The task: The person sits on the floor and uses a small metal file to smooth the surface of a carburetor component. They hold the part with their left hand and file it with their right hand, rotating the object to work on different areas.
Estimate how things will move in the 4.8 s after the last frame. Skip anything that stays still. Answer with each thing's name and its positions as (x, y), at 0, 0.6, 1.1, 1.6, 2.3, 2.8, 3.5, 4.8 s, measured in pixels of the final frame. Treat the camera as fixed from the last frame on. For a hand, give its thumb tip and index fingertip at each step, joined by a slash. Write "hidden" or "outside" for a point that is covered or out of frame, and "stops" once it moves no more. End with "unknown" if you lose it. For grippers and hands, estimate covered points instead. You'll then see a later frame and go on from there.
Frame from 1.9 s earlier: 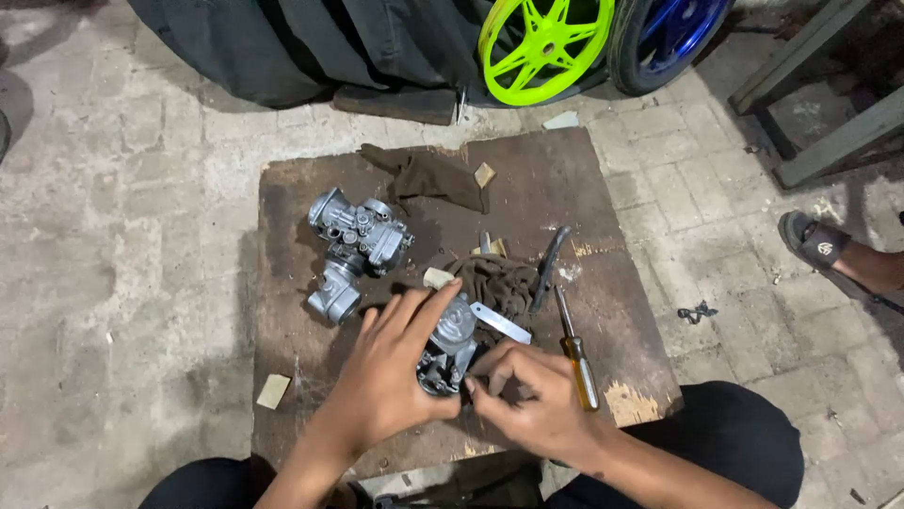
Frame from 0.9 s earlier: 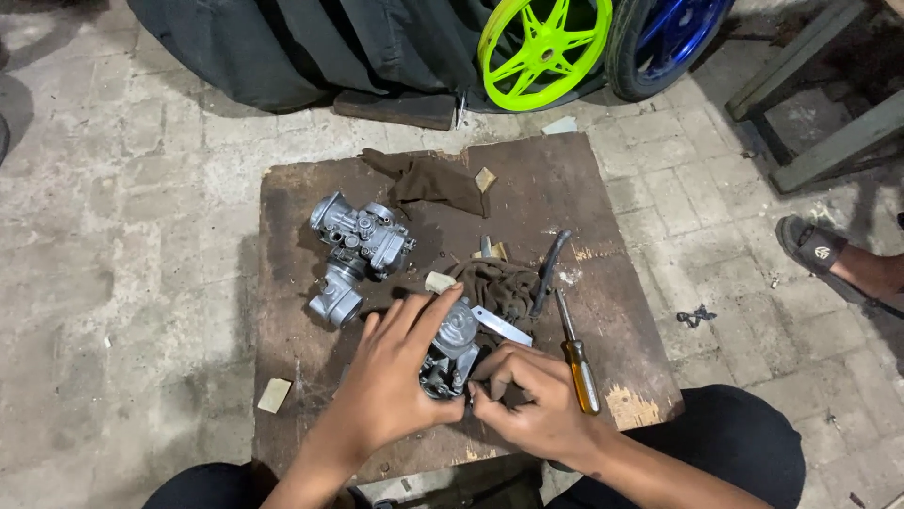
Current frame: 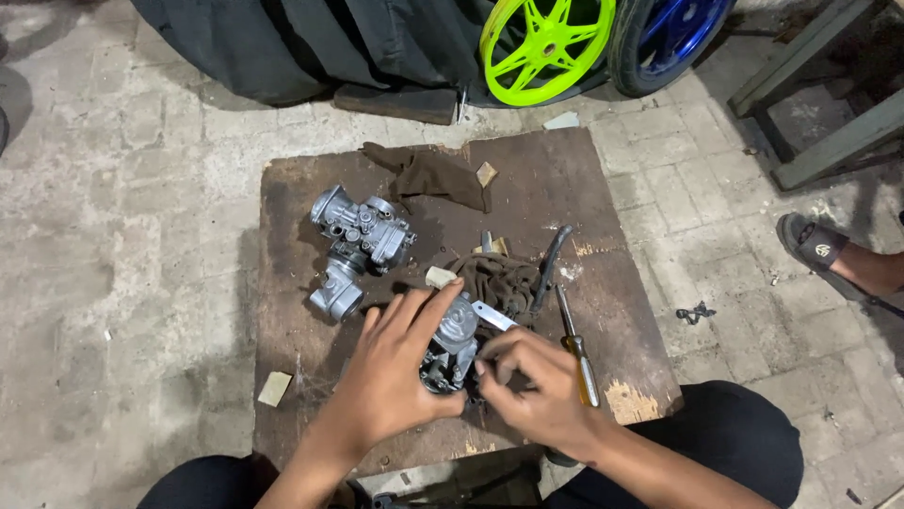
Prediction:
right hand: (485, 367)/(504, 386) (486, 370)/(505, 386) (493, 358)/(517, 377) (494, 355)/(511, 378) (487, 366)/(506, 386) (483, 370)/(504, 391) (477, 382)/(510, 402) (477, 382)/(511, 405)

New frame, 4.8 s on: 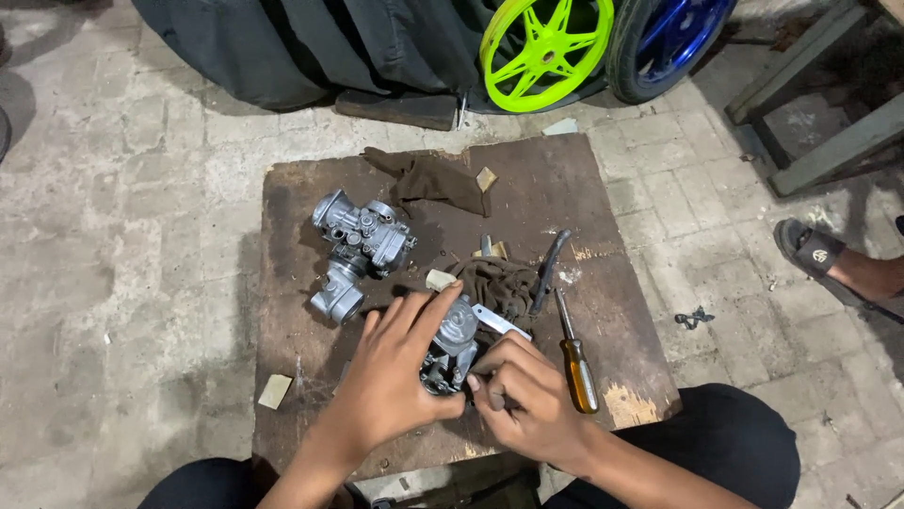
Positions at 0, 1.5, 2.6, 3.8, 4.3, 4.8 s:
right hand: (472, 384)/(505, 407) (478, 397)/(463, 375) (488, 357)/(478, 346) (485, 357)/(480, 337) (489, 359)/(479, 339) (491, 339)/(485, 327)

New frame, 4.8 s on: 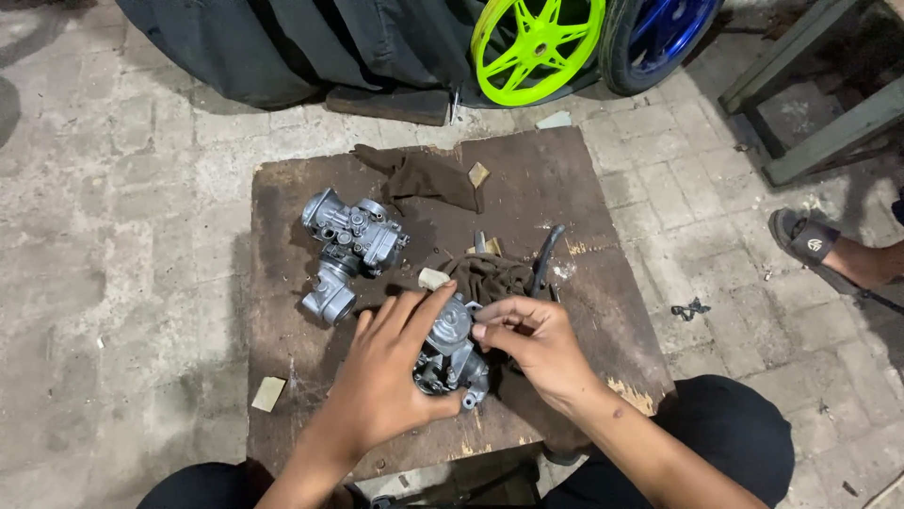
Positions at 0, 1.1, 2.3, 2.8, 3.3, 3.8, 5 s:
small thin abrasive file: (475, 322) (474, 320) (476, 312) (471, 327) (481, 312) (478, 333) (464, 346)
left hand: (460, 400)/(450, 285) (460, 400)/(448, 283) (459, 397)/(446, 285) (462, 398)/(448, 283) (455, 414)/(441, 306) (447, 399)/(457, 313) (455, 392)/(446, 313)
right hand: (483, 336)/(476, 323) (476, 334)/(480, 323) (487, 322)/(490, 313) (477, 336)/(477, 330) (488, 324)/(477, 307) (486, 344)/(479, 336) (472, 359)/(470, 352)

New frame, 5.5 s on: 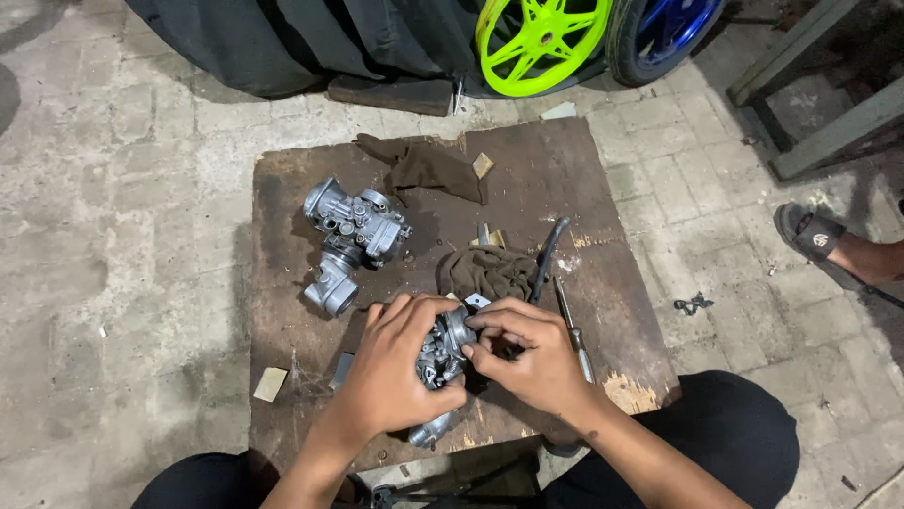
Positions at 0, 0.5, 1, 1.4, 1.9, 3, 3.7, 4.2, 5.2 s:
silver carburetor with round top cap: (439, 362) (440, 363) (440, 364) (439, 364) (440, 364) (440, 365) (441, 364) (425, 376) (416, 381)
small thin abrasive file: (468, 336) (470, 342) (471, 346) (467, 341) (467, 340) (476, 336) (479, 353) (475, 356) (461, 361)
left hand: (456, 386)/(453, 307) (457, 385)/(454, 308) (457, 388)/(454, 308) (456, 388)/(454, 310) (456, 388)/(456, 310) (455, 392)/(456, 310) (457, 392)/(460, 306) (445, 350)/(451, 314) (429, 328)/(430, 317)
right hand: (474, 352)/(470, 327) (473, 355)/(477, 344) (475, 361)/(473, 345) (473, 350)/(472, 341) (472, 350)/(473, 343) (484, 346)/(474, 339) (491, 363)/(489, 357) (486, 368)/(485, 360) (469, 370)/(471, 367)

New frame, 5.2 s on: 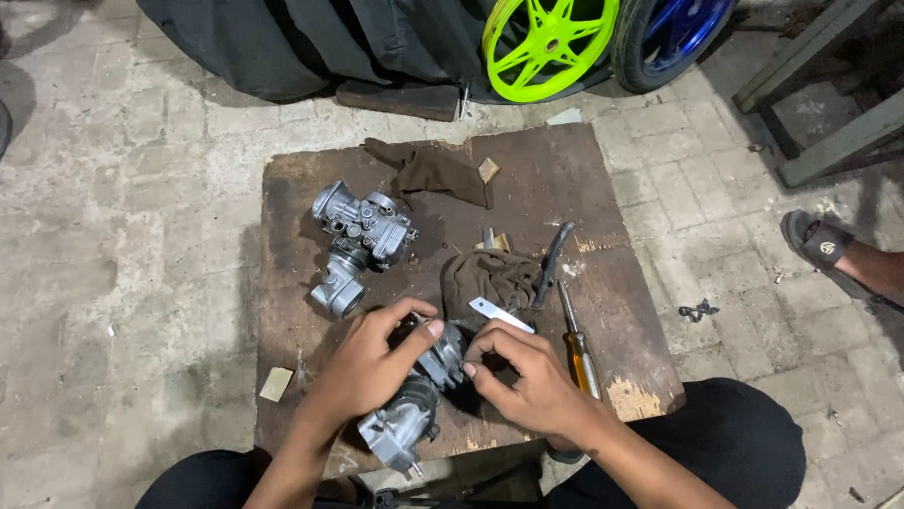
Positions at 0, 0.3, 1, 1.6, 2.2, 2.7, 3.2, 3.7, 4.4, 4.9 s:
silver carburetor with round top cap: (420, 380) (426, 385) (435, 392) stops
left hand: (434, 328)/(435, 317) (440, 334)/(443, 331) (470, 360)/(452, 335) (474, 361)/(451, 345) (478, 379)/(461, 344) (478, 388)/(464, 346) (485, 385)/(466, 350) (476, 376)/(466, 353) (473, 365)/(458, 346) (456, 356)/(456, 334)
right hand: (472, 370)/(475, 367) (467, 375)/(469, 355) (483, 378)/(490, 372) (486, 387)/(487, 372) (474, 391)/(488, 368) (478, 358)/(487, 359) (482, 359)/(487, 363) (479, 383)/(484, 363) (484, 390)/(491, 374) (483, 370)/(491, 371)

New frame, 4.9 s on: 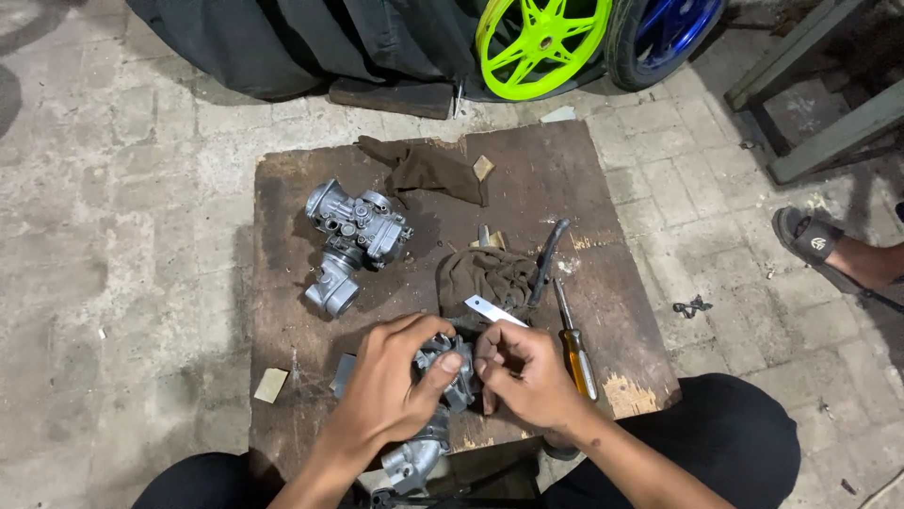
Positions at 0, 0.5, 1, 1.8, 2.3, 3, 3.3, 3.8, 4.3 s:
silver carburetor with round top cap: (432, 389) (425, 389) (416, 384) (412, 377) (411, 372) (412, 381) stops
small thin abrasive file: (477, 356) (470, 358) (461, 362) (464, 353) (462, 349) (460, 353) (461, 357) hidden hidden
left hand: (452, 356)/(452, 333) (433, 337)/(448, 350) (406, 304)/(431, 322) (421, 306)/(413, 316) (417, 345)/(405, 311) (434, 356)/(441, 314) (436, 359)/(454, 318) (446, 362)/(464, 325) (442, 357)/(461, 323)
right hand: (479, 369)/(487, 370) (477, 367)/(472, 359) (462, 372)/(466, 358) (473, 364)/(466, 352) (470, 357)/(465, 347) (464, 364)/(463, 356) (466, 370)/(465, 362) (467, 375)/(460, 335) (460, 359)/(456, 328)

